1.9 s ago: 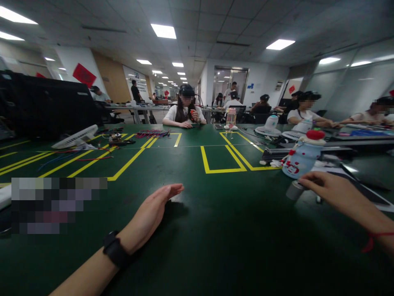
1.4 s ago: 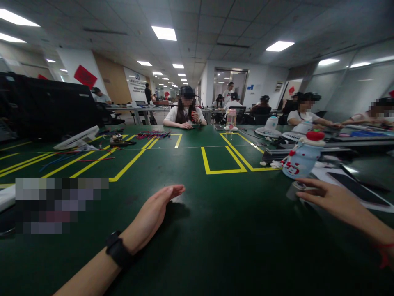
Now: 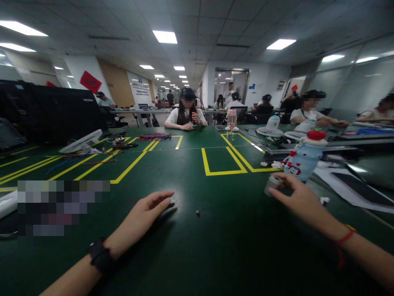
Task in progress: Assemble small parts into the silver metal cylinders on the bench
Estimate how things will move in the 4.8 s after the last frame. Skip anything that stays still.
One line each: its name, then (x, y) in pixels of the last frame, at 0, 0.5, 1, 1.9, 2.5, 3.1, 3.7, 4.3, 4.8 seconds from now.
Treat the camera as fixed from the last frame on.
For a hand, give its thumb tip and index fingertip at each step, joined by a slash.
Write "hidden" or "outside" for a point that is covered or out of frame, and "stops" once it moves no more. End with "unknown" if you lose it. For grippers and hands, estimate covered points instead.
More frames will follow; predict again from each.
silver metal cylinder: (272, 186) (298, 192) (298, 192) (298, 192) (231, 197) (289, 189) (289, 190) (217, 201) (199, 218)
left hand: (173, 198)/(177, 192) (171, 196)/(175, 193) (172, 197)/(176, 196) (170, 197)/(175, 196) (181, 204)/(184, 202) (169, 193)/(171, 194) (169, 194)/(172, 196) (174, 200)/(176, 198) (199, 228)/(200, 211)
right hand: (271, 191)/(272, 177) (226, 208)/(221, 195) (290, 177)/(293, 176) (306, 190)/(305, 179) (239, 192)/(233, 181) (297, 185)/(295, 181) (296, 183)/(293, 177) (222, 189)/(211, 191) (212, 210)/(198, 211)

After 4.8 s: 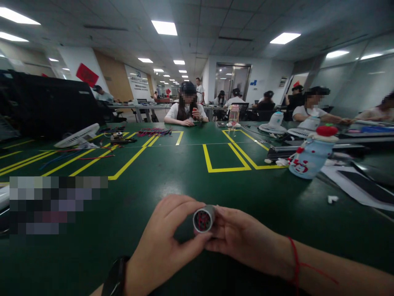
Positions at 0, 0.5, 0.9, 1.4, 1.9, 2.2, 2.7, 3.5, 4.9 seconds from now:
silver metal cylinder: (204, 219) (203, 223) (207, 211) (208, 205) (210, 204) (218, 200) (305, 191) (305, 195) hidden
left hand: (204, 230)/(205, 210) (197, 215)/(208, 243) (211, 222)/(214, 213) (208, 202)/(212, 196) (196, 213)/(202, 209) (191, 209)/(195, 199) (175, 191)/(177, 190) (173, 192)/(175, 193) (173, 192)/(175, 193)
right hand: (219, 210)/(202, 210) (225, 212)/(210, 196) (210, 220)/(198, 195) (209, 218)/(207, 197) (211, 218)/(208, 198) (221, 210)/(217, 188) (300, 194)/(306, 180) (294, 176)/(296, 176) unknown

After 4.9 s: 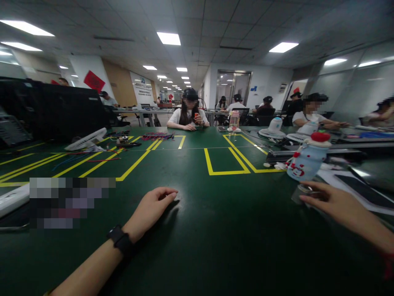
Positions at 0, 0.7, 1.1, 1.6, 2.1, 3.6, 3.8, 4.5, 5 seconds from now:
silver metal cylinder: hidden (209, 204) (208, 205) (226, 196) (302, 192) (302, 192) (302, 192) (233, 197) (208, 204)
left hand: (177, 192)/(179, 194) (178, 194)/(180, 194) (206, 193)/(209, 194) (195, 207)/(197, 196) (168, 186)/(168, 189) (168, 187)/(169, 190) (168, 187)/(169, 191) (172, 189)/(172, 192) (207, 196)/(210, 196)

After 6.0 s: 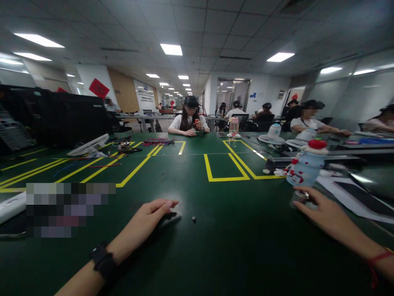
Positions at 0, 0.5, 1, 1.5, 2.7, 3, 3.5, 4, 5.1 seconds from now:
silver metal cylinder: (299, 199) (299, 200) (299, 200) (299, 200) (215, 210) (254, 197) (297, 197) stops
left hand: (172, 200)/(179, 202) (165, 198)/(172, 201) (170, 200)/(176, 204) (170, 201)/(176, 205) (203, 213)/(205, 212) (199, 215)/(201, 206) (178, 203)/(179, 204) (174, 203)/(177, 206) (176, 205)/(178, 208)
right hand: (296, 201)/(298, 187) (195, 220)/(194, 220) (305, 192)/(307, 191) (303, 194)/(298, 185) (216, 220)/(212, 201) (253, 202)/(252, 186) (259, 208)/(256, 189) (244, 199)/(239, 200) (299, 187)/(301, 191)

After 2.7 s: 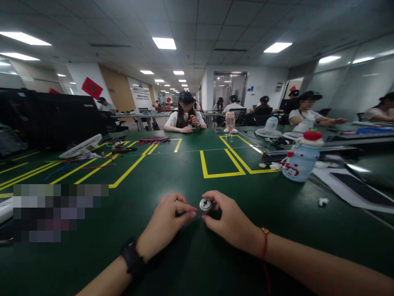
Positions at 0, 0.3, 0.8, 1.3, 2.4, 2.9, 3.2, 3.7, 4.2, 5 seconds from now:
silver metal cylinder: (205, 207) (245, 193) (289, 191) (289, 191) (289, 191) (288, 192) (216, 207) (198, 209) (204, 206) (291, 192)
left hand: (194, 211)/(197, 210) (189, 213)/(192, 204) (169, 202)/(171, 202) (164, 202)/(169, 204) (166, 204)/(170, 206) (167, 204)/(170, 206) (166, 206)/(169, 208) (199, 202)/(202, 198) (192, 217)/(196, 208) (165, 207)/(169, 206)
right hand: (207, 217)/(203, 198) (245, 197)/(244, 181) (251, 203)/(249, 184) (235, 195)/(231, 196) (292, 180)/(295, 184) (289, 198)/(288, 183) (226, 213)/(222, 192) (201, 222)/(203, 191) (211, 214)/(204, 193) (208, 221)/(201, 205)

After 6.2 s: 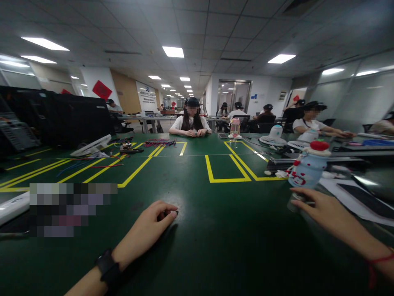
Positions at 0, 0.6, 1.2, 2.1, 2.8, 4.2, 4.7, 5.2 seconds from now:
silver metal cylinder: (297, 202) (212, 211) (215, 211) (301, 207) (301, 207) (212, 214) (212, 214) (253, 204)
tiny metal gear: hidden (212, 206) (208, 213) (202, 224) stops
left hand: (177, 211)/(179, 210) (191, 208)/(193, 205) (212, 201)/(216, 203) (177, 202)/(179, 201) (174, 205)/(176, 203) (210, 204)/(211, 205) (206, 205)/(210, 205) (189, 210)/(194, 203)
right hand: (295, 199)/(291, 187) (212, 222)/(211, 189) (215, 223)/(213, 196) (296, 207)/(301, 189) (281, 190)/(279, 188) (210, 227)/(210, 200) (213, 228)/(214, 199) (255, 209)/(252, 191)

